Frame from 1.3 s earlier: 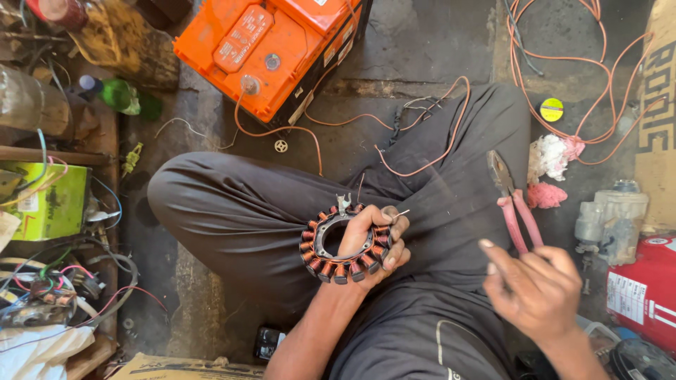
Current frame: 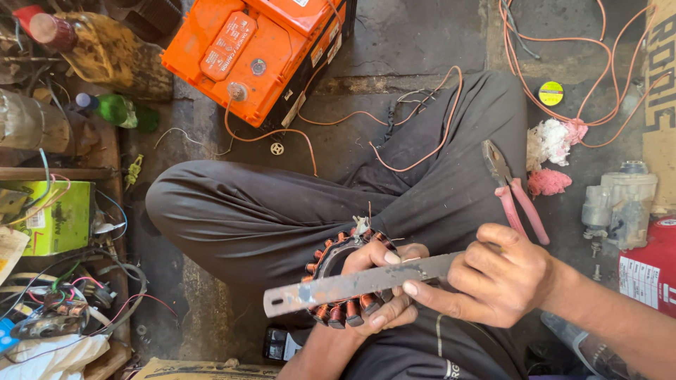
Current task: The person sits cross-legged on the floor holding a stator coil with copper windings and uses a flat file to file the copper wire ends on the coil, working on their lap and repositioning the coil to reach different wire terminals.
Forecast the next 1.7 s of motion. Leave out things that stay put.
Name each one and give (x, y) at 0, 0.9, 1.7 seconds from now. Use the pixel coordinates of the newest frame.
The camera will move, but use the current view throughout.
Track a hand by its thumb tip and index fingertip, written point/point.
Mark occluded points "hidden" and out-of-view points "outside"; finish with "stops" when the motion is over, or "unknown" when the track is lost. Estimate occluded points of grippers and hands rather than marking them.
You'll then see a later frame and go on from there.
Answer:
stator coil with copper windings: (346, 278) (350, 284) (379, 301)
flat metal file: (370, 282) (461, 263) (410, 186)
left hand: (389, 259)/(408, 263) (391, 273)/(402, 281) (414, 244)/(403, 240)
right hand: (449, 280)/(413, 281) (497, 258)/(476, 260) (439, 245)/(441, 211)

